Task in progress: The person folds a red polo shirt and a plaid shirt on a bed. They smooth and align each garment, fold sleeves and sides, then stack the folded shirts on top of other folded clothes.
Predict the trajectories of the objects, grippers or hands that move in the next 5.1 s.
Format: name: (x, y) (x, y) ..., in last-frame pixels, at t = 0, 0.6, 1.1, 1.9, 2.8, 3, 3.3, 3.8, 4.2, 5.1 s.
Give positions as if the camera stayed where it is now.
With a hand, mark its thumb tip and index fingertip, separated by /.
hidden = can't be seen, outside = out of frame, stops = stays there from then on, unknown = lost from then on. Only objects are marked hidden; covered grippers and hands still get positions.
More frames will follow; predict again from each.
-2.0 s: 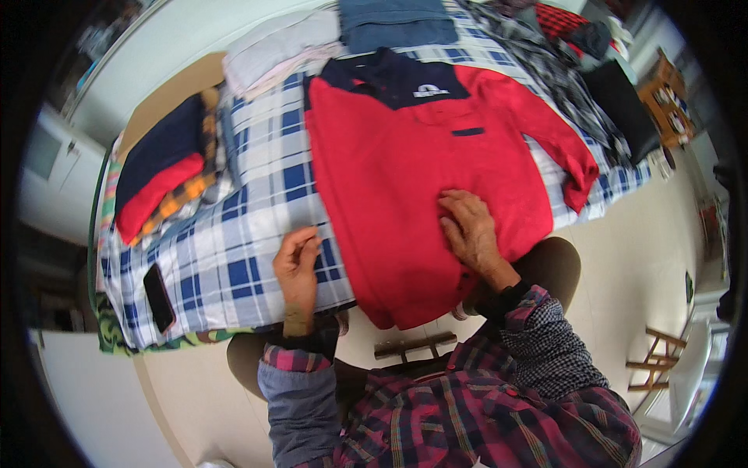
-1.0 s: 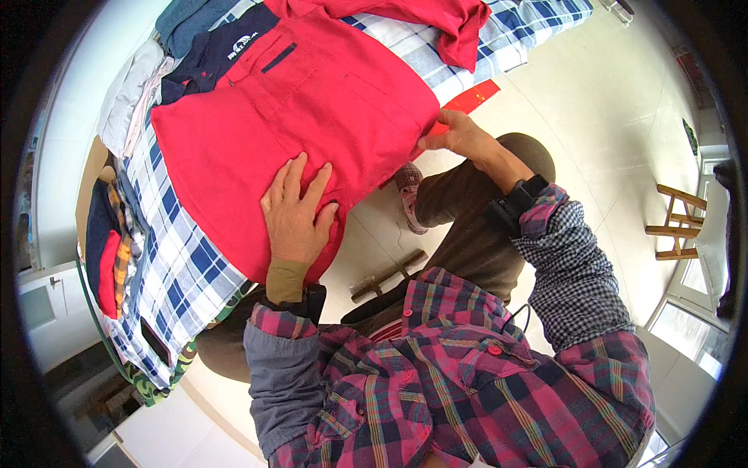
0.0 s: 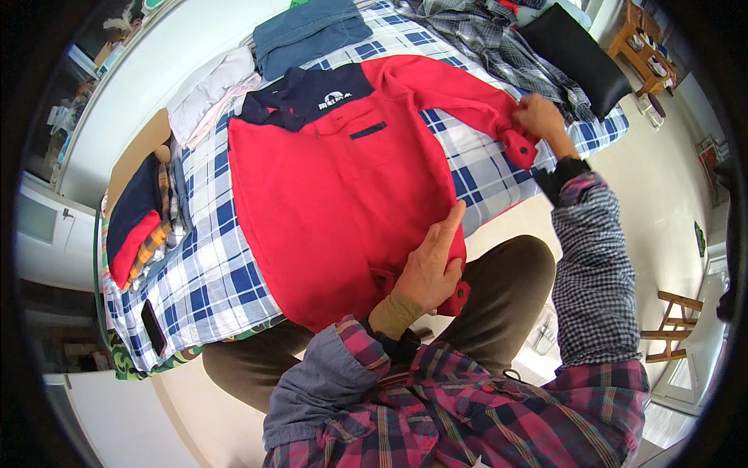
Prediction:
red polo shirt with navy collar: (345, 187) (323, 192) (289, 200) (298, 192) (326, 195) (330, 208) (332, 209) (328, 200) (339, 200) (321, 192)
left hand: (456, 260)/(456, 207) (422, 296)/(401, 239) (421, 306)/(401, 251) (390, 303)/(371, 259) (383, 310)/(355, 267) (377, 305)/(356, 278) (382, 302)/(386, 284) (299, 167)/(303, 164) (331, 71)/(320, 70) (357, 210)/(353, 172)
right hand: (511, 112)/(517, 103) outside outside (206, 5)/(200, 6) (376, 163)/(373, 165) (444, 249)/(441, 246) (421, 287)/(415, 261) (416, 290)/(413, 276) (414, 300)/(408, 291) (438, 282)/(442, 274)

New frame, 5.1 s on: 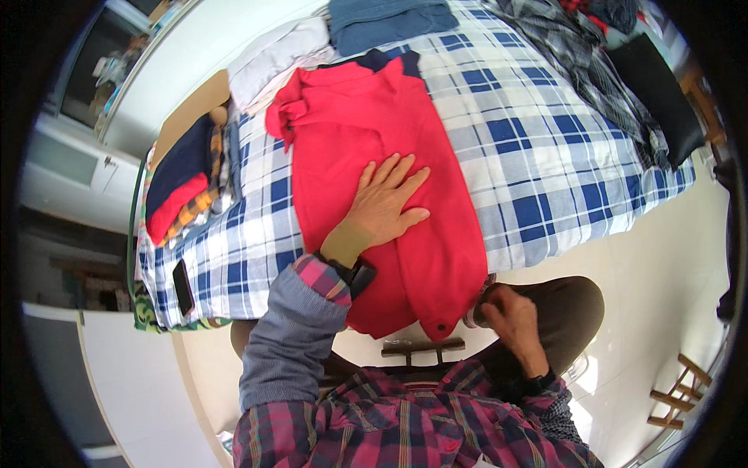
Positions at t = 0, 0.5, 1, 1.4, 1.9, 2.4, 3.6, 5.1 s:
red polo shirt with navy collar: (386, 187) (386, 187) (379, 176) (365, 194) (375, 202) (378, 209) (376, 193) (387, 173)
left hand: (421, 213)/(423, 172) (299, 137)/(277, 110) (218, 105)/(225, 92) (259, 127)/(266, 108) (259, 143)/(255, 124) (277, 184)/(267, 174) (293, 233)/(287, 215) (203, 165)/(203, 162)
right hand: (485, 304)/(491, 296) (388, 130)/(386, 109) (382, 135)/(388, 110) (310, 133)/(313, 108) (289, 153)/(298, 133) (311, 189)/(313, 177) (338, 241)/(323, 223) (404, 47)/(404, 52)

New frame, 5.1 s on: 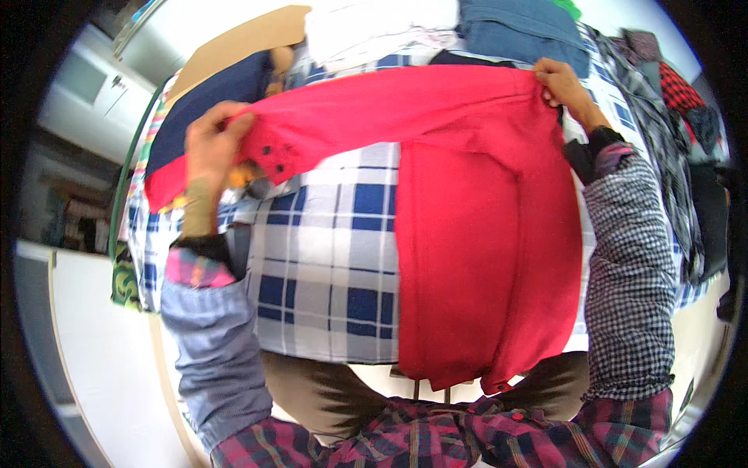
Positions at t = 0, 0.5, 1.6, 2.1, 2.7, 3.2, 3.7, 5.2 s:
red polo shirt with navy collar: (479, 205) (508, 201) (482, 174) (482, 174) (483, 162) (482, 162) (479, 166) (477, 153)
left hand: (248, 121)/(248, 116) (186, 104)/(173, 41) (452, 124)/(444, 102) (455, 117)/(451, 94) (477, 85)/(479, 70) (481, 97)/(484, 73) (477, 99)/(478, 78) (468, 57)/(464, 59)
right hand: (535, 72)/(532, 76) (528, 76)/(519, 75) (512, 77)/(521, 68) (528, 76)/(538, 66) (491, 55)/(488, 40) (510, 89)/(491, 82) (507, 78)/(503, 64) (508, 87)/(493, 81)

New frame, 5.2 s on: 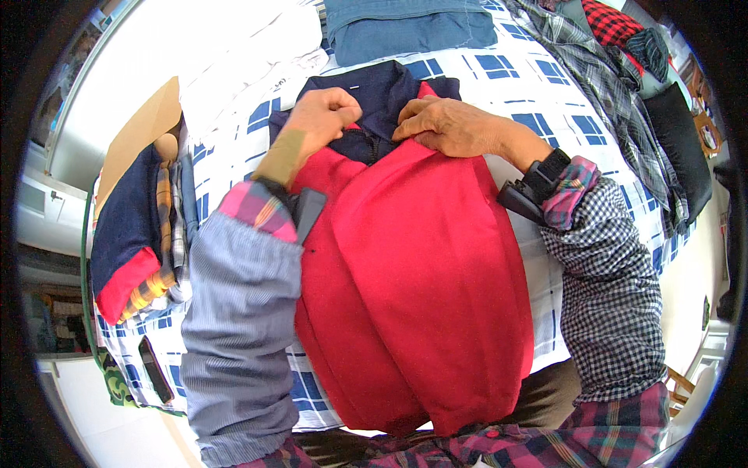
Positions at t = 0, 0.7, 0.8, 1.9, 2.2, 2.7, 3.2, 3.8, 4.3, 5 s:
red polo shirt with navy collar: (403, 240) (410, 275) (410, 275) (404, 239) (406, 239) (405, 238) stops
left hand: (357, 116)/(354, 118) (326, 297)/(328, 260) (325, 301)/(328, 266) (350, 136)/(351, 133) (366, 141)/(357, 128) (369, 149)/(377, 128) (372, 150)/(377, 136) (391, 146)/(377, 132) (399, 155)/(392, 127) (355, 158)/(360, 133)
right hand: (417, 143)/(397, 139) (461, 196)/(445, 160) (464, 192)/(449, 158) (394, 128)/(388, 109) (398, 96)/(396, 91) (432, 120)/(419, 123) (437, 128)/(420, 114) (458, 111)/(442, 107) (438, 82)/(436, 68) (430, 120)/(416, 87)

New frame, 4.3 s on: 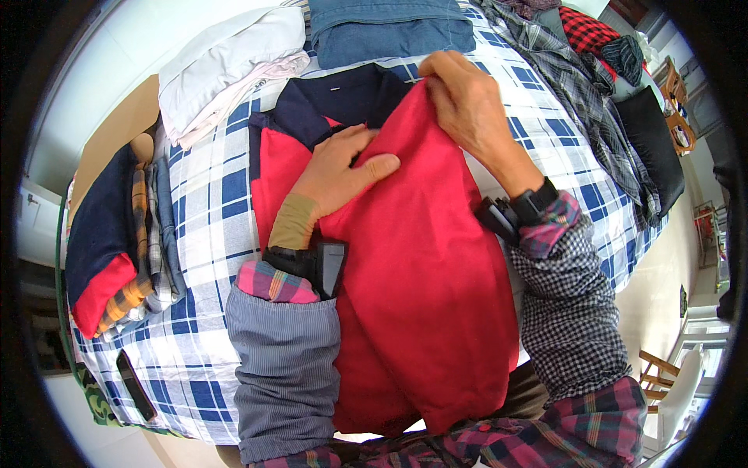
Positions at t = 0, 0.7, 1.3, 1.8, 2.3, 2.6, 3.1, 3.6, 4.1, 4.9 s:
red polo shirt with navy collar: (392, 240) (390, 240) (393, 283) (393, 283) (393, 283) (393, 283) (390, 276) (386, 270) (395, 285) (400, 308)
left hand: (383, 160)/(377, 133) (339, 164)/(344, 139) (310, 227)/(317, 194) (336, 410)/(314, 393) (371, 426)/(372, 423) (347, 405)/(342, 399) (367, 409)/(361, 388) (373, 414)/(365, 383) (378, 433)/(378, 398) (382, 442)/(380, 408)
right hand: (424, 88)/(422, 74) (414, 127)/(401, 94) (530, 216)/(516, 186) (509, 378)/(509, 366) (444, 385)/(434, 374) (483, 393)/(468, 393) (462, 404)/(455, 390) (495, 351)/(499, 336) (491, 375)/(481, 350) (523, 346)/(478, 350)

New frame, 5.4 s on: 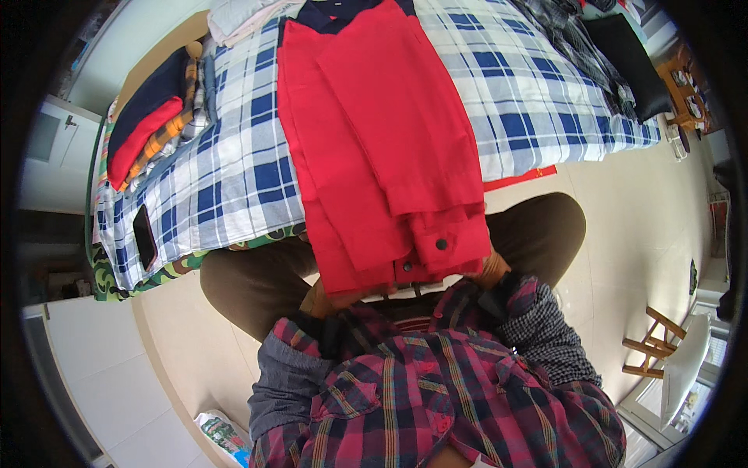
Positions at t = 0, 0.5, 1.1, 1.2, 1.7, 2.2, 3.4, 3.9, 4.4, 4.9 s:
red polo shirt with navy collar: (380, 135) (382, 119) (357, 66) (358, 70) (360, 69) (359, 61) (322, 103) (282, 121) (287, 127) (296, 119)
left hand: (378, 290)/(381, 267) (295, 110)/(337, 107) (265, 88)/(315, 93) (272, 93)/(310, 95) (281, 68)/(302, 78) (294, 141)/(292, 137) (219, 109)/(218, 102) (259, 171)/(239, 140) (229, 141)/(213, 115) (231, 167)/(204, 135)
right hand: (457, 224)/(440, 205) (451, 266)/(444, 234) (422, 59)/(391, 66) (421, 62)/(410, 56) (425, 41)/(433, 43) (452, 108)/(459, 100) (332, 164)/(327, 160) (342, 177)/(319, 154) (311, 123)/(296, 101) (382, 44)/(376, 35)

